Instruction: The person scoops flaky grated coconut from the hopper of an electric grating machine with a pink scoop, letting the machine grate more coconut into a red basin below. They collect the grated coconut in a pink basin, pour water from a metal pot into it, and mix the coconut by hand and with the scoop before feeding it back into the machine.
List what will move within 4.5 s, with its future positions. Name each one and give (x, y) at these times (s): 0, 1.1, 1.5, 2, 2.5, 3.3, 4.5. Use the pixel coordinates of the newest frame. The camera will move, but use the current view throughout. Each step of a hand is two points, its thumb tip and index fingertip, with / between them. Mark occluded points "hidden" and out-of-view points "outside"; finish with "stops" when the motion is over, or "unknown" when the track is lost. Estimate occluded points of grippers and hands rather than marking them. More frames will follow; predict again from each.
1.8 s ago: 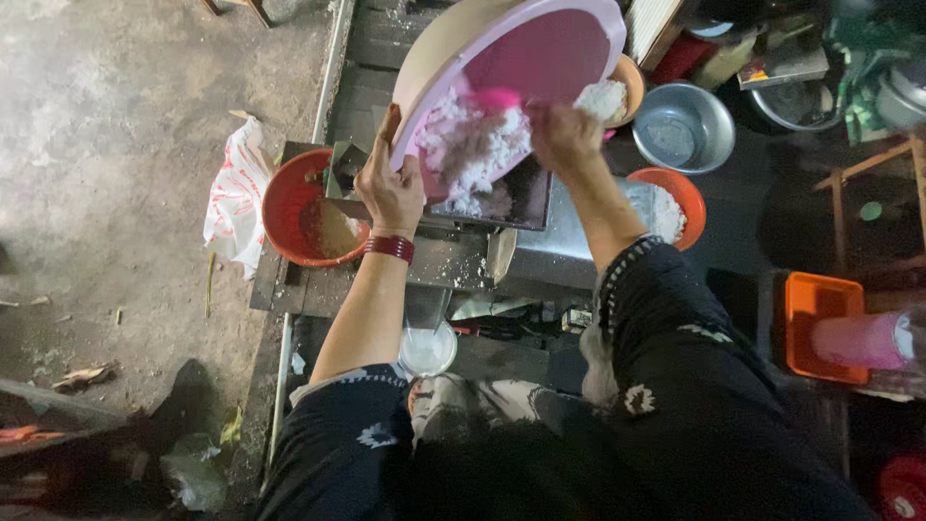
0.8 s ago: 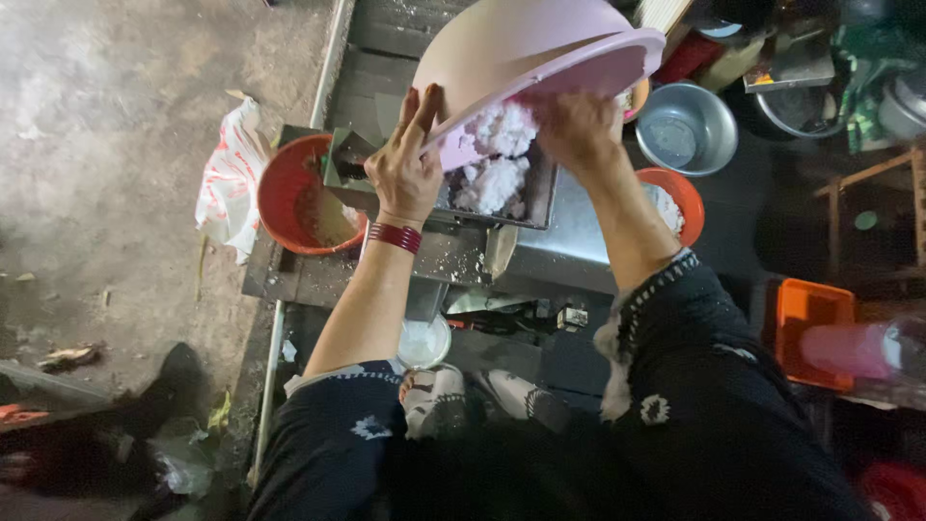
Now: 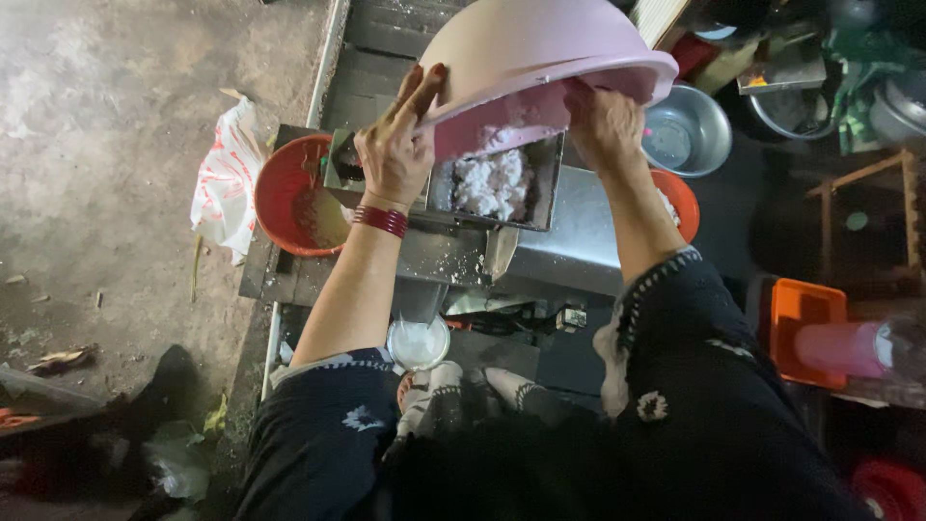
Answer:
pink plastic basin: (538, 69) (322, 111) (283, 328) (319, 394) (307, 371) (315, 353) (302, 358)
pink plastic scoop: hidden (520, 180) (516, 161) (525, 182) (525, 168) (512, 179) (547, 168)
left hand: (423, 115)/(435, 70) (301, 200)/(264, 182) (299, 400)/(301, 385) (322, 443)/(320, 443) (304, 428)/(310, 418) (309, 406)/(316, 398) (293, 413)/(297, 406)
right hand: (568, 107)/(562, 91) (538, 192)/(548, 195) (528, 167)/(535, 178) (539, 182)/(542, 185) (544, 177)/(552, 179) (530, 188)/(533, 191) (575, 176)/(564, 167)

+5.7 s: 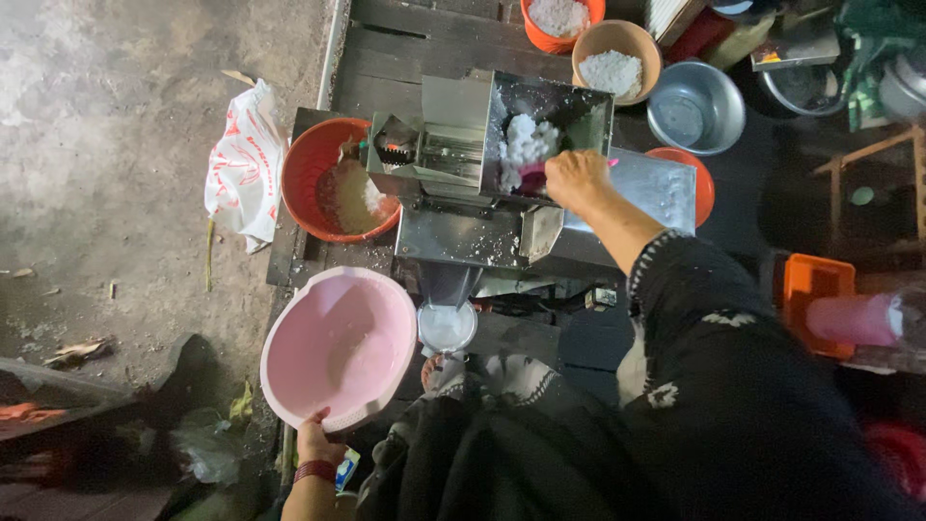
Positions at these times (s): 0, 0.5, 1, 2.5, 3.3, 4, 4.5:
pink plastic basin: (339, 349) (337, 359) (345, 344) (322, 332) stops
pink plastic scoop: (541, 171) (538, 151) (539, 111) (564, 129) (552, 153) (537, 173) (559, 136)
left hand: (328, 400)/(333, 392) (326, 409)/(326, 405) (331, 393)/(335, 386) (325, 391)/(334, 382) stops
right hand: (558, 174)/(559, 180) (553, 175)/(553, 174) (565, 130)/(557, 122) (581, 153)/(581, 154) (571, 167)/(571, 166) (557, 178)/(561, 181) (576, 160)/(579, 160)

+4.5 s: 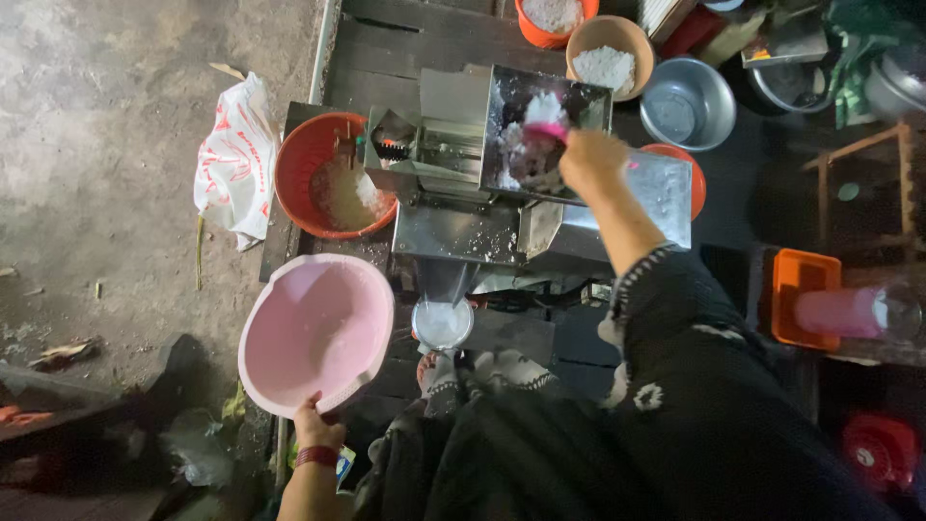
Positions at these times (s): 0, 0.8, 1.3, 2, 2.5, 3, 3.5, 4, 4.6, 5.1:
pink plastic basin: (315, 336) (319, 333) (322, 334) (321, 340) (326, 330) (320, 338) (334, 328) (331, 335) (314, 337) (315, 341)
pink plastic scoop: (556, 133) (554, 137) (545, 140) (561, 188) (557, 135) (554, 137) (581, 112) (549, 152) (539, 136) (541, 159)
right hand: (573, 157)/(575, 157) (574, 152)/(570, 145) (569, 143)/(563, 145) (587, 196)/(592, 200) (579, 151)/(581, 154) (580, 153)/(582, 152) (588, 151)/(589, 153) (577, 164)/(585, 172) (558, 159)/(561, 162) (566, 173)/(568, 171)

